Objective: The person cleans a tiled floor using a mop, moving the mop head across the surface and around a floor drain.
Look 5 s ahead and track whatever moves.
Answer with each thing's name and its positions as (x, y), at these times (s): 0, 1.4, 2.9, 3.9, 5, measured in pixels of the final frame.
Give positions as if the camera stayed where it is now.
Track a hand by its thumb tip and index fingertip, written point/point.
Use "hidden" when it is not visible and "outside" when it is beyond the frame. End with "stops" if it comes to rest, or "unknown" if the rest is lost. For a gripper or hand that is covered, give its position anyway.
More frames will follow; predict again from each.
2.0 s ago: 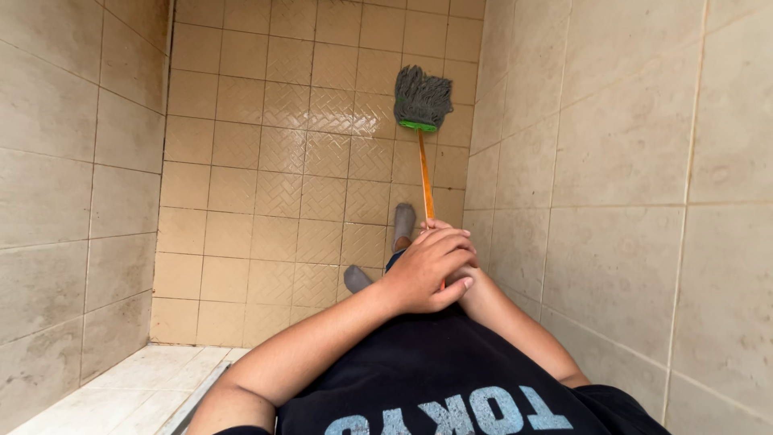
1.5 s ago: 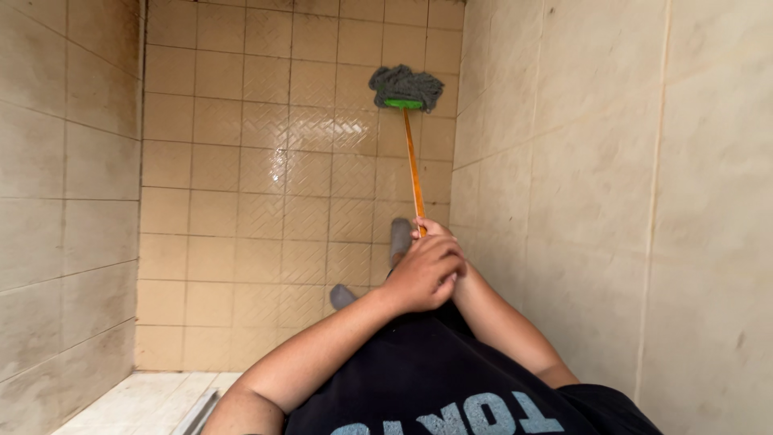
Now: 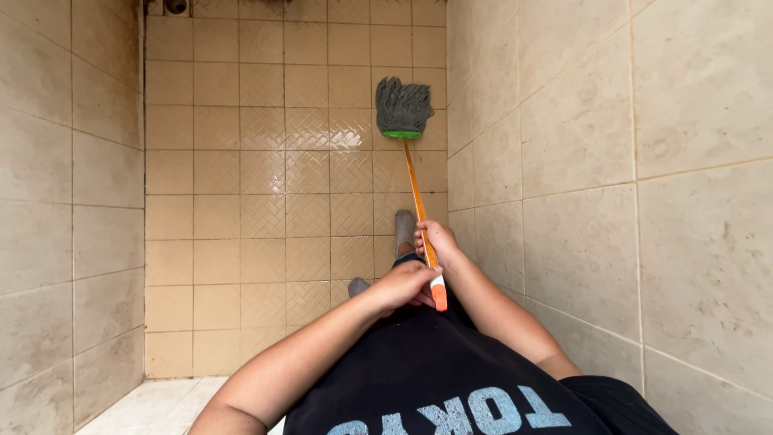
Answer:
string mop with orange handle and gray head: (413, 179) (445, 82) (456, 81) (461, 265) (454, 116)
left hand: (438, 268)/(437, 284) (482, 173)/(477, 149) (494, 169)/(490, 145) (492, 434)/(492, 395) (484, 233)/(479, 203)
right hand: (421, 223)/(421, 232) (446, 124)/(444, 135) (456, 123)/(454, 132) (457, 295)/(458, 305) (454, 161)/(451, 166)

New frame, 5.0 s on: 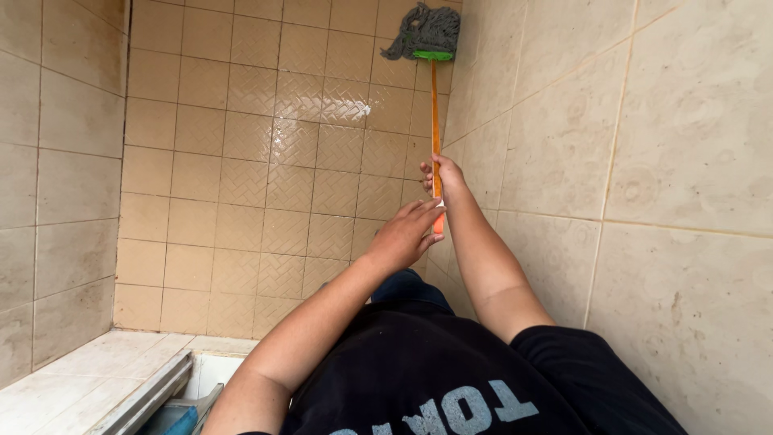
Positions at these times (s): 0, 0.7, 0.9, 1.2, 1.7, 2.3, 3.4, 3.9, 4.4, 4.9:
string mop with orange handle and gray head: (435, 111) (390, 275) (380, 292) (387, 260) (413, 144) (402, 246) (413, 287) (435, 183) (390, 209) (323, 298)
left hand: (442, 239)/(443, 208) outside/(392, 417) outside (391, 434)/(381, 423) (426, 258)/(417, 273) (394, 376)/(385, 392) outside (462, 327)/(460, 326) (394, 363)/(394, 362) outside
right hand: (436, 155)/(433, 159) (394, 292)/(393, 298) (380, 311)/(384, 317) (386, 293)/(388, 298) (411, 189)/(410, 196) (395, 272)/(396, 272) (412, 303)/(413, 303) (437, 216)/(435, 216) (384, 247)/(384, 247) (329, 316)/(330, 320)

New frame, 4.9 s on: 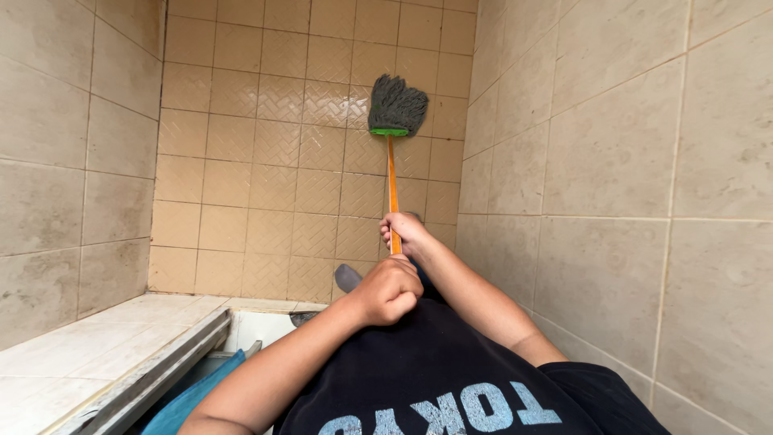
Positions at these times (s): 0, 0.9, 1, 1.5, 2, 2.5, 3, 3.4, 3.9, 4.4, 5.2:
string mop with orange handle and gray head: (393, 175) (395, 58) (391, 66) (342, 172) (331, 158) (348, 51) (308, 113) (270, 193) (295, 99) (300, 61) (248, 187)
left hand: (411, 301)/(403, 300) (411, 139)/(419, 141) (408, 144)/(410, 153) (352, 279)/(344, 287) (337, 261)/(336, 266) (340, 132)/(347, 112) (301, 234)/(299, 226) (267, 306)/(265, 302) (305, 206)/(310, 198) (301, 128)/(311, 142) (235, 258)/(243, 271)
right hand: (383, 222)/(385, 225) (401, 114)/(400, 120) (392, 132)/(389, 137) (346, 215)/(349, 216) (346, 201)/(349, 203) (363, 101)/(363, 106) (324, 174)/(321, 178) (297, 227)/(300, 237) (321, 160)/(321, 162) (306, 117)/(309, 118) (264, 217)/(264, 221)

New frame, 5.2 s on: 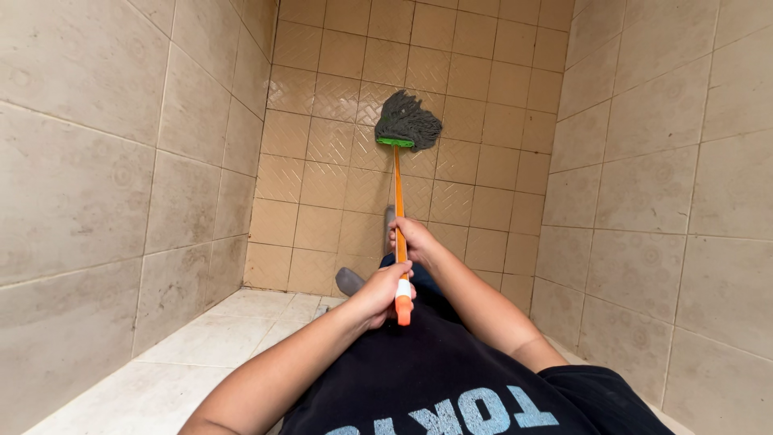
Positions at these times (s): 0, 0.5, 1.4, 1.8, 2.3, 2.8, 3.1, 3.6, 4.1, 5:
string mop with orange handle and gray head: (397, 191) (409, 102) (371, 159) (360, 168) (390, 52) (372, 75) (342, 128) (332, 96) (341, 22) (280, 95)
left hand: (407, 260)/(411, 273) (412, 179)/(416, 187) (364, 230)/(367, 242) (363, 233)/(367, 244) (376, 141)/(389, 144) (352, 173)/(368, 186) (331, 195)/(340, 216) (348, 171)/(350, 183) (321, 137)/(334, 147) (279, 150)/(274, 177)
right hand: (391, 221)/(391, 225) (402, 148)/(400, 153) (356, 212)/(361, 206) (354, 216)/(356, 212) (391, 92)/(393, 99) (359, 149)/(367, 139) (337, 185)/(341, 182) (339, 162)/(340, 155) (346, 80)/(348, 80) (291, 154)/(290, 158)

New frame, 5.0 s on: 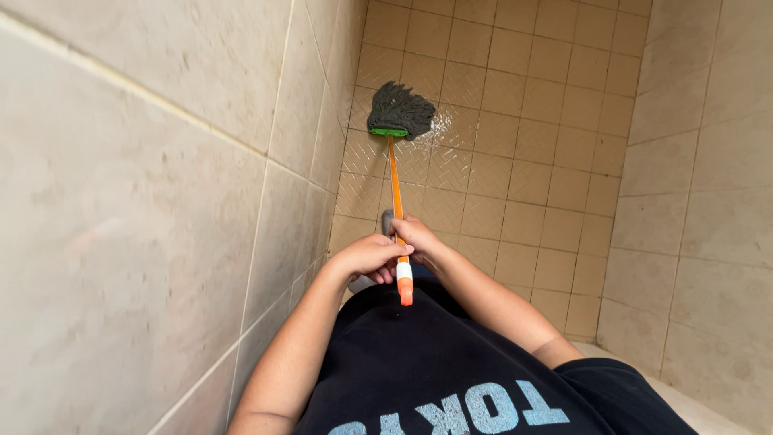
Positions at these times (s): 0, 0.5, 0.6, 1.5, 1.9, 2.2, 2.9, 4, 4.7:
string mop with orange handle and gray head: (395, 179) (415, 98) (422, 86) (358, 163) (351, 159) (369, 173) (385, 194) (384, 118) (401, 79)
left hand: (410, 247)/(402, 269) (406, 212)/(409, 223) (403, 215)/(405, 225) (363, 197)/(353, 215) (347, 181)/(340, 206) (372, 221)/(355, 239) (405, 279)/(371, 262) (399, 196)/(390, 194) (392, 185)/(385, 183)
right hand: (393, 226)/(390, 229) (417, 151)/(416, 154) (428, 137)/(427, 141) (348, 211)/(346, 218) (334, 198)/(333, 206) (347, 235)/(347, 247) (364, 264)/(365, 267) (385, 186)/(385, 188) (399, 137)/(398, 142)

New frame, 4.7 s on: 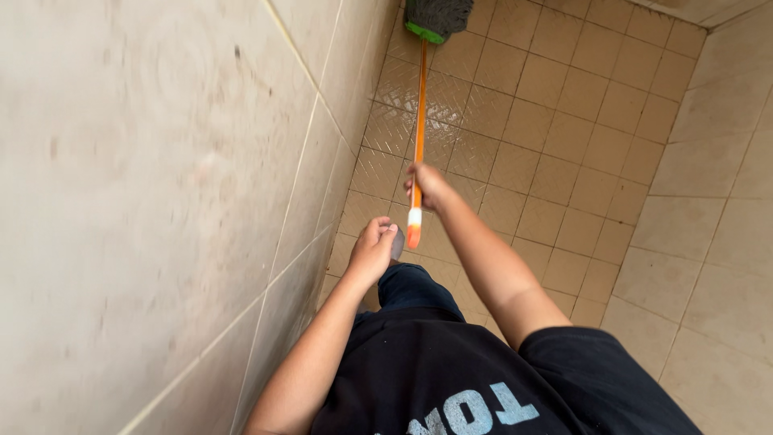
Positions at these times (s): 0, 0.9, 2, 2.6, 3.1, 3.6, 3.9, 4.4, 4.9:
string mop with orange handle and gray head: (422, 106) (407, 192) (444, 211) (471, 194) (510, 110) (510, 234) (494, 271) (526, 198) (572, 102)
left hand: (392, 227)/(386, 220) (411, 255)/(402, 250) (458, 356)/(465, 316) (469, 323)/(489, 309) (529, 249)/(521, 223) (510, 321)/(504, 300) (505, 393)/(481, 330) (536, 306)/(524, 258) (578, 178)/(569, 146)
right hand: (410, 166)/(408, 171) (391, 240)/(387, 245) (425, 262)/(422, 265) (447, 239)/(445, 247) (502, 151)/(502, 155) (490, 273)/(491, 284) (475, 314)/(471, 317) (501, 243)/(495, 245) (534, 143)/(528, 149)

